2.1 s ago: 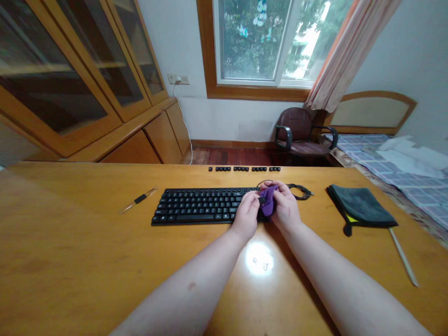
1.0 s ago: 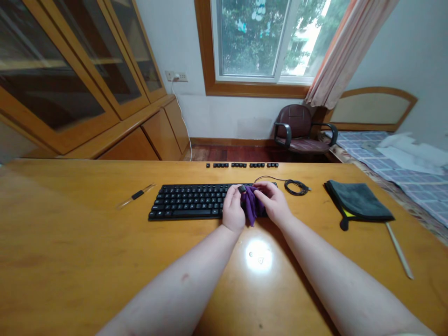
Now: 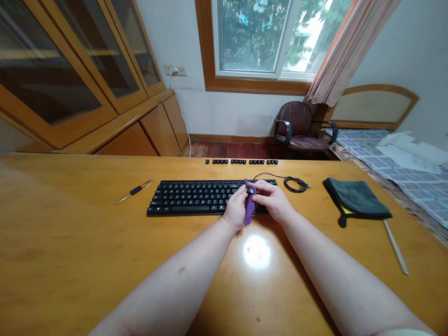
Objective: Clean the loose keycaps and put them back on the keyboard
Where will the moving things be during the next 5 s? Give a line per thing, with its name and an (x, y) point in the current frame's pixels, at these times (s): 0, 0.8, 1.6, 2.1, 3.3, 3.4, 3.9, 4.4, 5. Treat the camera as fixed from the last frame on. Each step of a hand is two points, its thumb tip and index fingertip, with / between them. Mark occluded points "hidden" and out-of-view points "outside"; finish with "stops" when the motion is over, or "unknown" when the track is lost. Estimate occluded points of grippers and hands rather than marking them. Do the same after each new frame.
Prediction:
purple cleaning cloth: (249, 204) (255, 202) (254, 199) (254, 200) (255, 198) (254, 198) (257, 198) (261, 209) (279, 197)
black keycap: (250, 190) (252, 192) (252, 189) (252, 188) hidden hidden (251, 187) (251, 189) (283, 172)
left hand: (250, 189)/(257, 187) (254, 190)/(261, 187) (255, 187)/(255, 184) (255, 189)/(255, 186) (252, 194)/(256, 194) (254, 196)/(256, 193) (247, 190)/(251, 187) (249, 190)/(254, 192) (262, 203)/(267, 201)
right hand: (252, 198)/(249, 185) (255, 192)/(253, 189) (254, 192)/(253, 182) (254, 191)/(252, 185) (257, 187)/(256, 190) (256, 189)/(256, 189) (260, 186)/(262, 188) (254, 195)/(252, 182) (282, 173)/(282, 169)

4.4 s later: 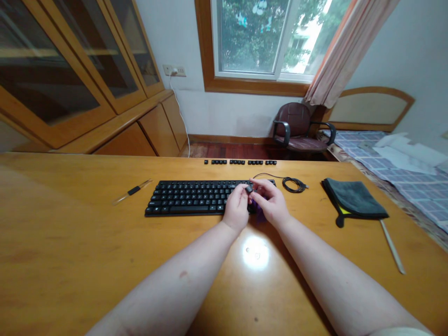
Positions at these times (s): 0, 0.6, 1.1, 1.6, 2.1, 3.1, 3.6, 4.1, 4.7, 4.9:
purple cleaning cloth: (259, 209) (277, 197) (285, 198) (292, 200) (288, 202) (287, 205) (291, 209) (295, 205) hidden hidden
black keycap: (249, 189) (281, 173) (280, 178) (284, 180) (275, 184) (273, 182) hidden hidden hidden hidden
black keyboard: (214, 198) (214, 198) (214, 198) (214, 198) (214, 198) (214, 198) (218, 198) (223, 198) stops
left hand: (247, 190)/(252, 192) (260, 203)/(265, 201) (260, 204)/(264, 201) (259, 204)/(263, 201) (259, 204)/(263, 201) (259, 205)/(264, 201) (257, 205)/(257, 192) (259, 206)/(258, 195) stops
right hand: (252, 195)/(251, 182) (280, 173)/(280, 169) (279, 182)/(279, 179) (284, 181)/(285, 179) (275, 187)/(274, 184) (272, 183)/(273, 181) (274, 185)/(275, 182) (290, 172)/(289, 173) (275, 166)/(275, 160) (273, 165)/(275, 162)

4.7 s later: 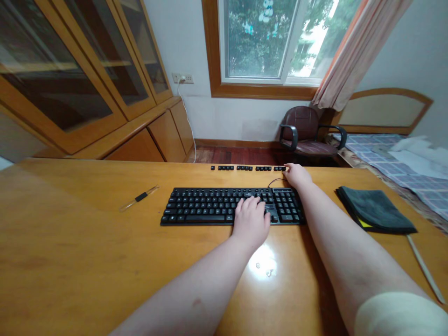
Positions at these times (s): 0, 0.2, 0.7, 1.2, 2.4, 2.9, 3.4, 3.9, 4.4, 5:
purple cleaning cloth: hidden hidden hidden hidden (268, 198) (265, 211) (267, 213) (266, 210) stops
black keycap: (284, 169) (284, 169) (275, 181) (261, 198) (257, 197) (257, 197) (258, 200) (255, 196) stops
left hand: (268, 215)/(267, 206) (269, 214)/(267, 205) (265, 203)/(266, 192) (258, 197)/(265, 200) (258, 195)/(259, 203) (260, 194)/(263, 190) (264, 199)/(266, 192) (259, 195)/(262, 191) stops
right hand: (284, 172)/(284, 166) (282, 172)/(284, 168) (276, 184)/(275, 179) (264, 203)/(259, 197) (265, 188)/(266, 187) (260, 204)/(253, 191) (263, 202)/(256, 195) (263, 194)/(260, 193) (258, 199)/(255, 190) (260, 197)/(257, 194)

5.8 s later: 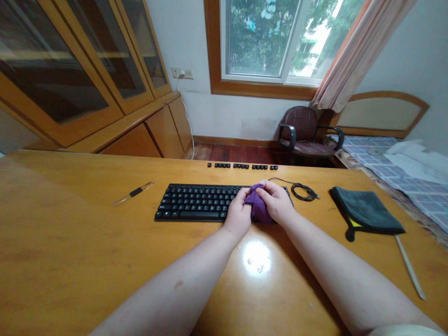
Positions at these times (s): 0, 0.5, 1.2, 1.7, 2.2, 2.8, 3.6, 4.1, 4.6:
purple cleaning cloth: (258, 203) (258, 206) (275, 198) (278, 203) hidden hidden hidden hidden hidden
black keycap: (250, 191) (250, 192) (261, 184) (266, 186) (265, 187) (263, 187) hidden hidden hidden
black keycap: (276, 168) (276, 168) (276, 168) (276, 168) (276, 168) (276, 168) (277, 167) (280, 169) (260, 192)
left hand: (251, 201)/(258, 192) (250, 197)/(253, 193) (254, 198)/(258, 197) (263, 214)/(265, 208) (263, 213)/(266, 208) (264, 216)/(267, 209) (263, 214)/(266, 210) (264, 214)/(266, 209) (253, 199)/(257, 194)
right hand: (256, 190)/(255, 192) (260, 188)/(258, 186) (262, 187)/(260, 182) (266, 187)/(264, 185) (264, 188)/(263, 186) (263, 186)/(262, 187) (279, 168)/(277, 161) (280, 171)/(281, 170) (264, 200)/(259, 190)

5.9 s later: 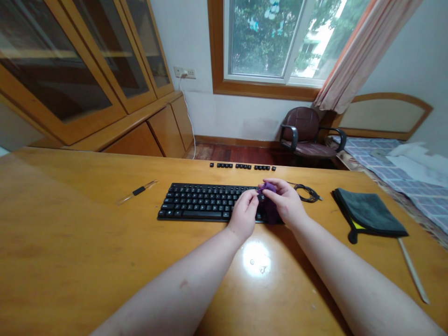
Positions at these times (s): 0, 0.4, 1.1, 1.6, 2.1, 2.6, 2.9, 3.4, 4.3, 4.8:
purple cleaning cloth: (270, 200) (257, 204) (259, 209) (260, 225) (267, 209) (263, 208) (264, 210) (263, 214) (262, 207) (262, 207)
black keycap: (261, 197) (246, 192) (250, 193) (248, 192) (245, 192) (255, 195) (257, 199) (259, 200) (259, 194) (261, 196)
left hand: (256, 197)/(262, 199) (243, 193)/(249, 196) (246, 194)/(253, 195) (244, 193)/(251, 195) (240, 192)/(248, 195) (253, 195)/(258, 199) (257, 196)/(264, 192) (260, 199)/(265, 193) (258, 195)/(259, 195) (262, 198)/(264, 195)
right hand: (264, 192)/(265, 181) (261, 196)/(258, 182) (268, 189)/(268, 192) (259, 201)/(257, 198) (269, 187)/(272, 191) (265, 193)/(263, 193) (263, 203)/(258, 194) (262, 202)/(257, 199) (263, 198)/(263, 194) (262, 200)/(261, 195)

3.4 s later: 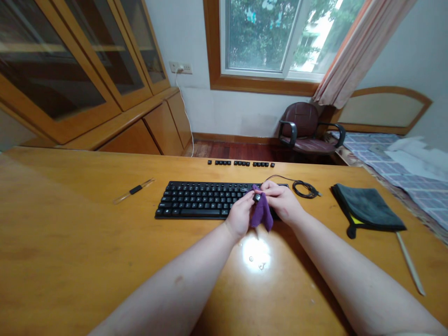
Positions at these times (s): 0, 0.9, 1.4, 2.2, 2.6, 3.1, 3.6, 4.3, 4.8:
purple cleaning cloth: (262, 211) (261, 204) (260, 204) (261, 205) (260, 204) (261, 203) (275, 194) (276, 203) hidden
black keycap: (257, 197) (257, 191) (259, 193) hidden hidden hidden (253, 192) (267, 179) (260, 184)
left hand: (258, 196)/(263, 190) (257, 192)/(258, 192) (261, 195)/(262, 192) (257, 196)/(259, 193) (253, 198)/(259, 196) (251, 198)/(258, 194) (249, 196)/(255, 195) (248, 194)/(248, 186) (257, 204)/(253, 190)
right hand: (260, 199)/(255, 196) (261, 195)/(261, 191) (260, 197)/(259, 192) (258, 196)/(261, 194) (260, 198)/(264, 195) (259, 192)/(263, 194) (284, 181)/(290, 180) (269, 182)/(266, 177) (261, 184)/(258, 182)

